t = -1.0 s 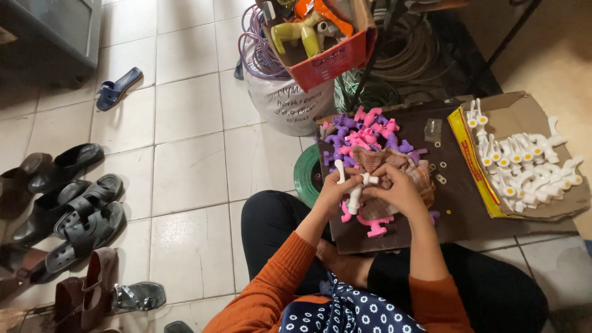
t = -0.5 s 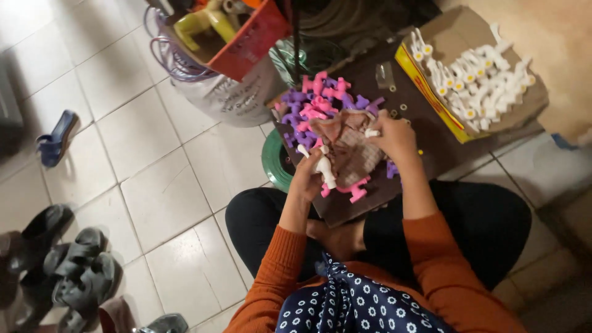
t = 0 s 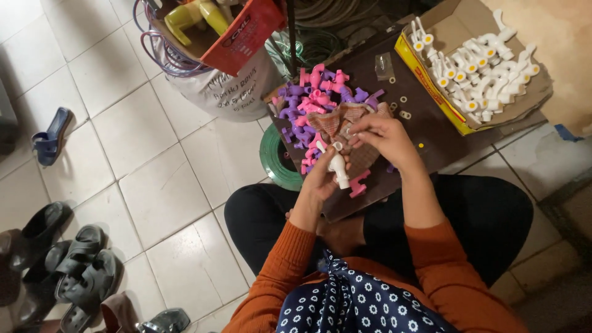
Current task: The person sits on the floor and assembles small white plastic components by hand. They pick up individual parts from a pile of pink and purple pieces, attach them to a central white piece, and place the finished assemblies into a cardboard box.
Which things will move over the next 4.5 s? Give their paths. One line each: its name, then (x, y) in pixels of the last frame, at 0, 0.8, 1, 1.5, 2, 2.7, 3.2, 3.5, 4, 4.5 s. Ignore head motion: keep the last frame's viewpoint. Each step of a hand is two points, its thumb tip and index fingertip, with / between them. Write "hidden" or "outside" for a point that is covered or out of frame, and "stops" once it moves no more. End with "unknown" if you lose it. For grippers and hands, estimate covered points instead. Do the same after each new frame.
small white tap handle: (369, 129) (363, 135) (361, 137) (360, 124) (332, 147) (331, 148) (336, 144) (338, 143) stops
left hand: (332, 147)/(340, 150) (332, 148)/(344, 154) (331, 148)/(343, 153) (323, 147)/(337, 149) (325, 147)/(340, 151) (324, 145)/(343, 152) (326, 147)/(332, 142) (328, 145)/(334, 141) (331, 147)/(332, 142) (330, 149)/(327, 143)
right hand: (359, 132)/(351, 127) (330, 154)/(331, 143) (336, 140)/(334, 132) (354, 127)/(354, 119) (328, 148)/(327, 137) (328, 153)/(325, 144) (329, 152)/(330, 140) (332, 152)/(331, 140) (335, 154)/(333, 142) (335, 156)/(334, 142)

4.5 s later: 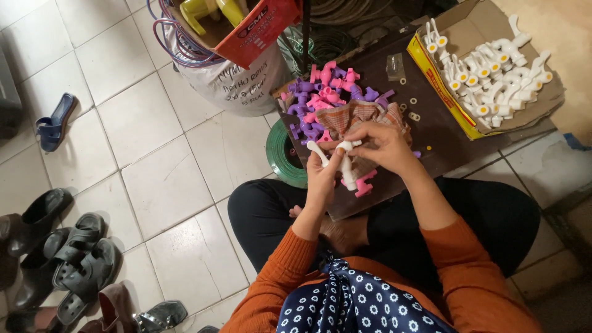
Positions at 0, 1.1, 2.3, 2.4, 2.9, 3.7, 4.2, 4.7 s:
white plastic tap body: (345, 166) (347, 167) (346, 168) (345, 166) (347, 167) (335, 168) (328, 173) (331, 170)
small white tap handle: (351, 144) (353, 145) (357, 147) (357, 147) (352, 148) (339, 147) (337, 146) (330, 155)
left hand: (340, 147)/(337, 141) (344, 147)/(343, 140) (346, 148)/(348, 146) (348, 148)/(349, 146) (352, 157)/(343, 145) (336, 152)/(330, 140) (336, 157)/(327, 150) (331, 150)/(330, 142)
right hand: (346, 154)/(345, 139) (347, 152)/(346, 139) (343, 149)/(347, 139) (341, 149)/(347, 140) (352, 133)/(357, 139) (335, 155)/(332, 142) (337, 146)/(335, 136) (327, 161)/(321, 154)

